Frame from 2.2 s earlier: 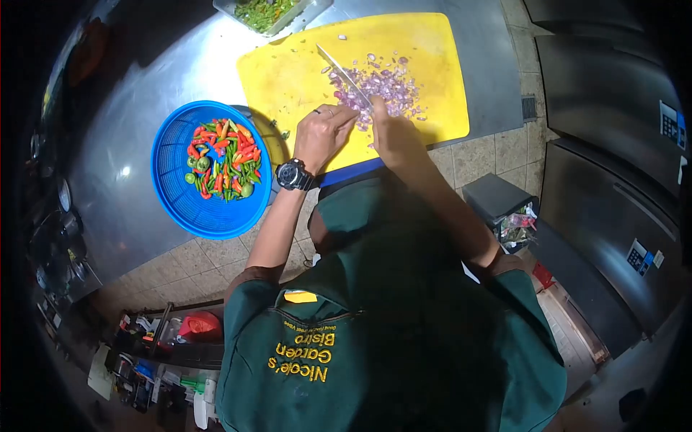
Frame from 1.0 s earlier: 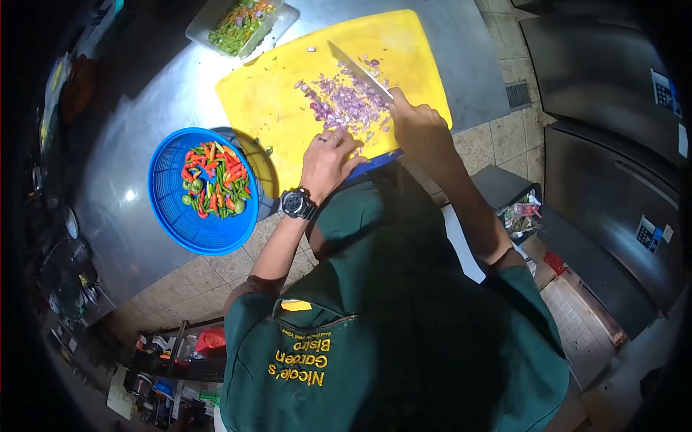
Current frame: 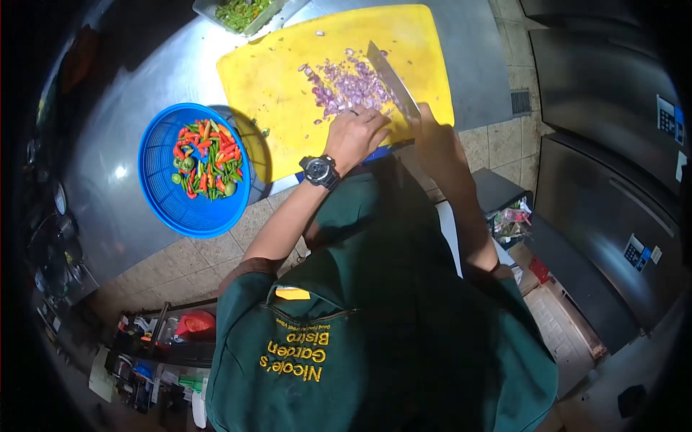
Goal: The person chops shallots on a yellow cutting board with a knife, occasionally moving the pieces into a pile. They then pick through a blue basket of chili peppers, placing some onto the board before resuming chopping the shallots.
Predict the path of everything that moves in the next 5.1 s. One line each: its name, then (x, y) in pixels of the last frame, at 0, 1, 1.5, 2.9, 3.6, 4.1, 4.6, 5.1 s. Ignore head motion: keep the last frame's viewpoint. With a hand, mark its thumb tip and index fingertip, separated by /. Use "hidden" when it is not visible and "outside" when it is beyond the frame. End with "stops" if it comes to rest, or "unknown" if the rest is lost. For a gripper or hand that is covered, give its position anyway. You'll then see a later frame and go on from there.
kitchen knife: (397, 86) (378, 82) (360, 66) (352, 81) (340, 73) (343, 79) (335, 80) (326, 82)
left hand: (385, 128)/(384, 123) (361, 121)/(359, 115) (337, 113)/(330, 104) (343, 114)/(341, 108) (342, 114)/(342, 109) (316, 100)/(311, 86) (333, 117)/(328, 95) (336, 127)/(332, 118)
right hand: (408, 118)/(411, 110) (391, 121)/(395, 110) (371, 105)/(380, 88) (367, 119)/(373, 102) (363, 115)/(365, 96) (363, 118)/(367, 98) (365, 113)/(364, 94) (353, 120)/(350, 98)

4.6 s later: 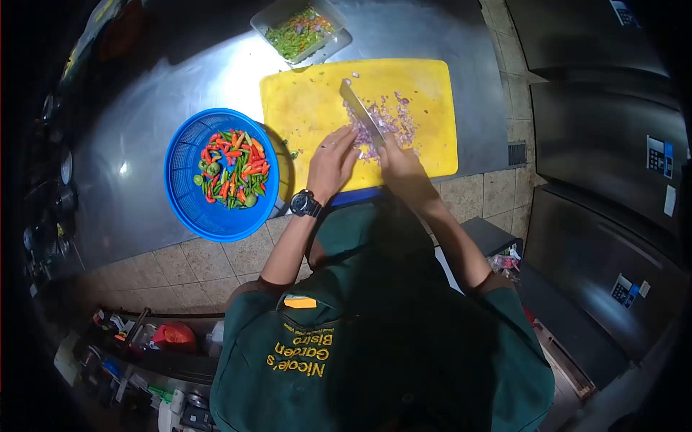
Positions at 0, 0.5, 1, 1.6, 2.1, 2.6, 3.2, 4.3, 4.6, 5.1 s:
kitchen knife: (365, 119) (357, 119) (355, 120) (347, 118) (341, 120) (371, 115) (370, 122) (364, 127) (360, 123) (352, 124)
left hand: (358, 151)/(357, 131) (359, 160)/(358, 151) (344, 143)/(343, 136) (341, 148)/(343, 142) (343, 147)/(340, 142) (366, 157)/(362, 148) (368, 163)/(366, 160) (350, 162)/(351, 156) (354, 158)/(354, 154) (355, 160)/(351, 156)
right hand: (387, 151)/(387, 134) (375, 156)/(375, 136) (372, 156)/(373, 138) (362, 156)/(366, 140) (360, 157)/(362, 140) (389, 152)/(393, 135) (382, 159)/(385, 144) (376, 175)/(377, 160) (368, 164)/(374, 151) (361, 163)/(368, 149)

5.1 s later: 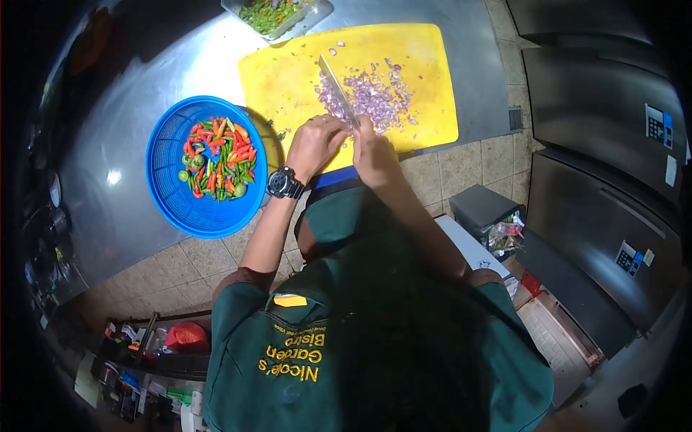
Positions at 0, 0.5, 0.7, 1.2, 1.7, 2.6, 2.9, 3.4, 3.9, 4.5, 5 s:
kitchen knife: (341, 96) (340, 98) (340, 97) (334, 84) (320, 73) (358, 62) (413, 80) (398, 64) (395, 66) (360, 76) (368, 59)
pile of chopped shallots: (370, 97) (370, 97) (370, 97) (370, 97) (370, 97) (359, 107) (375, 108) (367, 110) (369, 111) (363, 109) (366, 106)
left hand: (347, 133)/(342, 130) (331, 140)/(329, 133) (338, 133)/(336, 128) (316, 116)/(310, 101) (309, 114)/(312, 103) (308, 47)/(308, 36) (348, 77)/(346, 61) (327, 109)/(313, 90) (332, 93)/(325, 78) (336, 108)/(333, 93) (325, 124)/(324, 112)
right hand: (354, 136)/(360, 120) (359, 140)/(363, 127) (357, 138)/(361, 123) (343, 122)/(348, 105) (330, 108)/(336, 94) (387, 88)/(387, 74) (426, 115)/(424, 101) (420, 97)/(418, 85) (421, 96)/(419, 88) (382, 119)/(385, 95) (398, 98)/(395, 77)

